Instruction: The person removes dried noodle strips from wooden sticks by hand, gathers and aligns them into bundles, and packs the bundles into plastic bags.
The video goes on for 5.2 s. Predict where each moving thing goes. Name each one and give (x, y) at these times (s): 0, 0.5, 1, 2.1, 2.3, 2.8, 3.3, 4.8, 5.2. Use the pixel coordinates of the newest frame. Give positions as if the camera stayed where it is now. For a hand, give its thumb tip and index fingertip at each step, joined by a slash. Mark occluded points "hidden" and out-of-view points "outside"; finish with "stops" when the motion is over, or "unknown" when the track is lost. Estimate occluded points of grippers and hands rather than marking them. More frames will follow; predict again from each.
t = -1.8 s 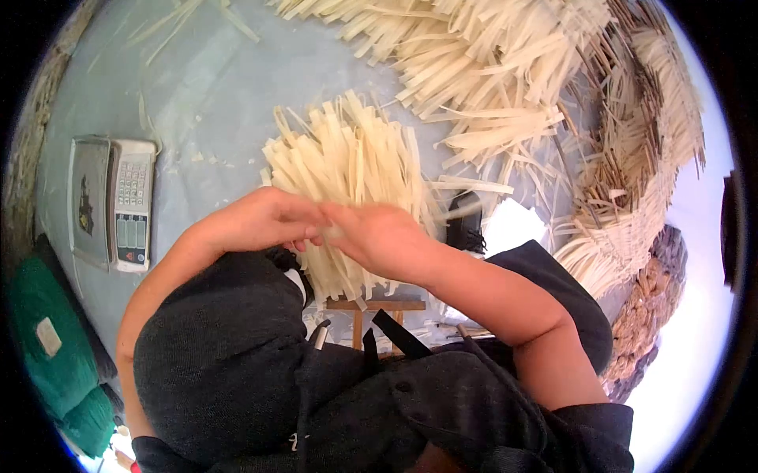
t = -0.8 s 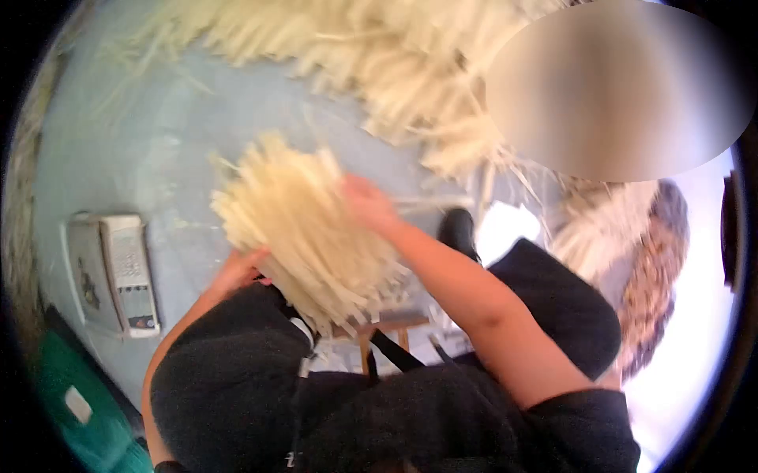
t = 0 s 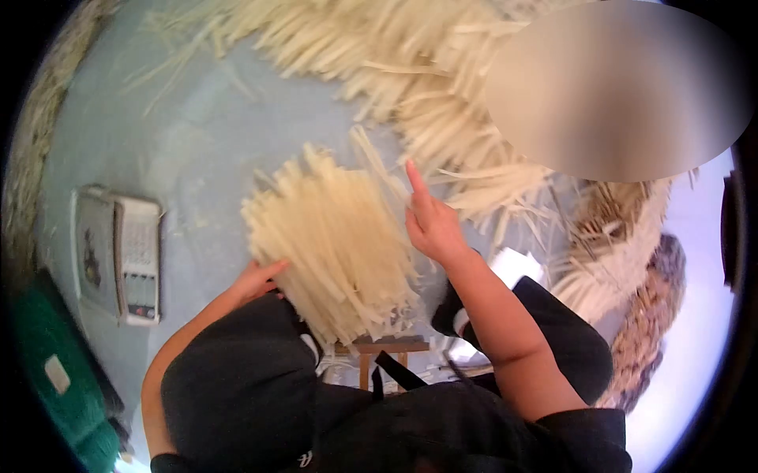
bundle of dried noodle strips: (334, 246) (329, 245) (325, 257) (361, 193) (360, 192) (412, 203) stops
stack of white plastic bags: (516, 267) (516, 267) (516, 267) (516, 267) (516, 267) (516, 290) (514, 308) (550, 324) (552, 331)
left hand: (285, 262)/(281, 255) (268, 266)/(257, 282) (270, 186)/(264, 176) (343, 215)/(347, 223) (342, 238)/(336, 252) (284, 271)/(280, 239) (435, 374)/(411, 329) (410, 333)/(395, 309) (426, 334)/(411, 308)
right hand: (412, 214)/(410, 170) (378, 189)/(386, 177) (286, 170)/(289, 157) (371, 159)/(384, 132) (377, 155)/(382, 121) (575, 255)/(573, 242) (472, 330)/(480, 326) (505, 320)/(514, 309) (502, 318)/(502, 319)

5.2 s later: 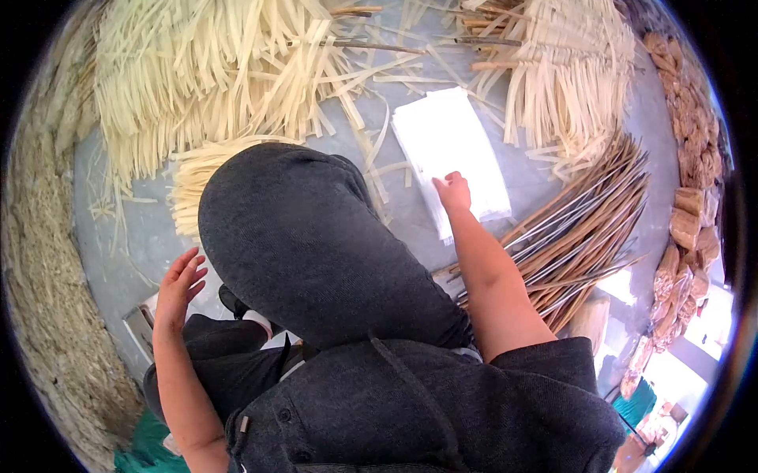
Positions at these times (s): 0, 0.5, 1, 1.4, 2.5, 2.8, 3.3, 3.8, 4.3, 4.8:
clear plastic bag: hidden (450, 161) (450, 164) (538, 84) (135, 303) (147, 305) (173, 313) (171, 311) (147, 315) (157, 310)
left hand: (192, 263)/(196, 252) (194, 265)/(198, 255) (191, 259)/(194, 246) (139, 266)/(149, 245) (149, 306)/(154, 295) (149, 302)/(159, 298) (167, 302)/(174, 299) (162, 297)/(158, 284) (130, 301)/(126, 283) (114, 307)/(117, 300)
right hand: (436, 186)/(444, 187) (444, 181)/(446, 183) (463, 174)/(463, 179) (563, 0)/outside (159, 300)/(164, 294) (158, 311)/(161, 302) (171, 309)/(178, 297) (169, 315)/(175, 304) (146, 301)/(155, 284) (170, 265)/(182, 255)

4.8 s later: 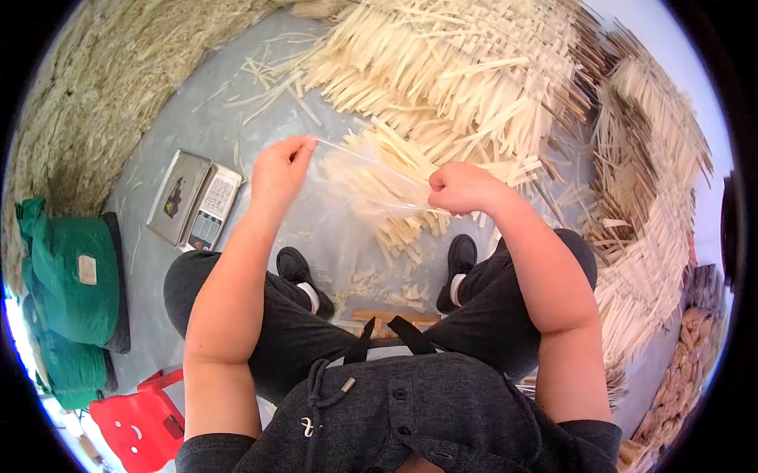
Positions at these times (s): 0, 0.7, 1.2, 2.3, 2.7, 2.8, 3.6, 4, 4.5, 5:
bundle of dried noodle strips: (388, 183) (388, 183) (388, 183) (388, 183) (388, 183) (388, 183) (388, 183) (388, 183) (388, 183) (353, 140)
clear plastic bag: (361, 201) (361, 206) (374, 208) (378, 230) (356, 244) (331, 221) (218, 176) (260, 197) (281, 180) (281, 180)
left hand: (313, 146)/(311, 145) (338, 163)/(339, 163) (344, 190)/(338, 168) (346, 213)/(345, 194) (299, 166)/(304, 154) (278, 154)/(285, 140) (153, 241)/(157, 221) (258, 260)/(259, 258) (287, 223)/(282, 229) (344, 144)/(337, 139)
right hand: (438, 200)/(445, 204) (405, 175)/(407, 152) (365, 237)/(371, 233) (379, 253)/(338, 239) (370, 222)/(358, 180) (390, 199)/(388, 162) (284, 145)/(272, 133) (305, 171)/(298, 164) (352, 181)/(351, 163) (402, 195)/(397, 183)

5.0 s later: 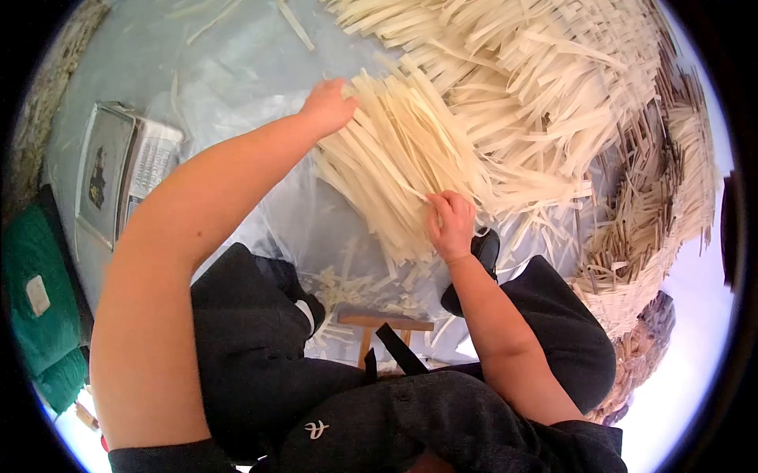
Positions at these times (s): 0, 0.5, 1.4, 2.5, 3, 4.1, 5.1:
bundle of dried noodle strips: (403, 160) (402, 162) (404, 166) (398, 185) (373, 204) (371, 203) (358, 214)
left hand: (356, 103)/(342, 86) (356, 134)/(343, 120) (345, 108)/(334, 103) (398, 219)/(374, 224) (366, 193)/(353, 201) (373, 191)/(322, 216) (363, 187)/(325, 208)
right hand: (435, 211)/(434, 194) (403, 170)/(401, 152) (403, 184)/(402, 158) (411, 203)/(419, 180) (385, 218)/(383, 203) (434, 177)/(431, 160) (376, 206)/(373, 191)

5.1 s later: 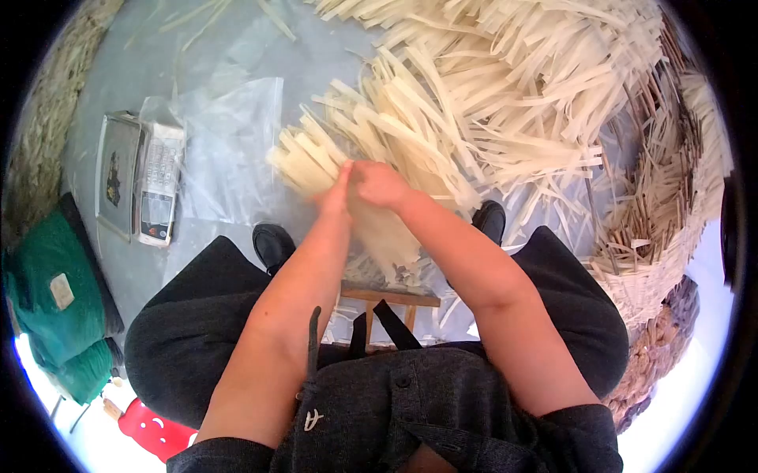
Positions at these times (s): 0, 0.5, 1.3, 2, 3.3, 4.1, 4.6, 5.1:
bundle of dried noodle strips: (353, 192) (352, 188) (359, 198) (363, 193) (341, 200) (353, 177) (359, 173) (363, 170)
left hand: (352, 164)/(322, 188) (353, 166)/(307, 205) (374, 150)/(366, 156) (372, 160)/(367, 158) (334, 205)/(340, 211) (351, 185)/(363, 191) (355, 183)/(365, 189) (361, 181)/(367, 189)
right hand: (362, 180)/(360, 167) (364, 174)/(365, 155) (383, 175)/(381, 162) (442, 179)/(440, 171) (340, 210)/(362, 150) (361, 213)/(376, 148) (361, 209)/(382, 152) (360, 200)/(389, 146)

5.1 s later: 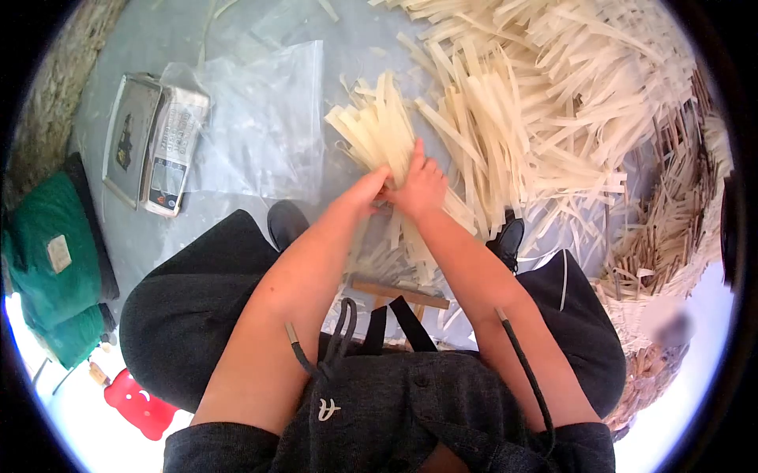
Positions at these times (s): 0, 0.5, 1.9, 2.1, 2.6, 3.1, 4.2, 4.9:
bundle of dried noodle strips: (394, 163) (397, 161) (456, 147) (443, 148) (371, 144) (376, 162) (373, 167) (398, 161)
left hand: (391, 173)/(395, 182) (311, 96)/(317, 92) (304, 161)/(304, 130) (353, 188)/(351, 149) (372, 157)/(391, 146) (374, 186)/(387, 172) (356, 197)/(371, 193) (293, 159)/(299, 136)
right hand: (388, 193)/(425, 142) (394, 193)/(422, 144) (464, 166)/(466, 141) (456, 165)/(457, 136) (374, 181)/(378, 137) (373, 177)/(368, 158) (386, 176)/(367, 170) (414, 161)/(402, 147)

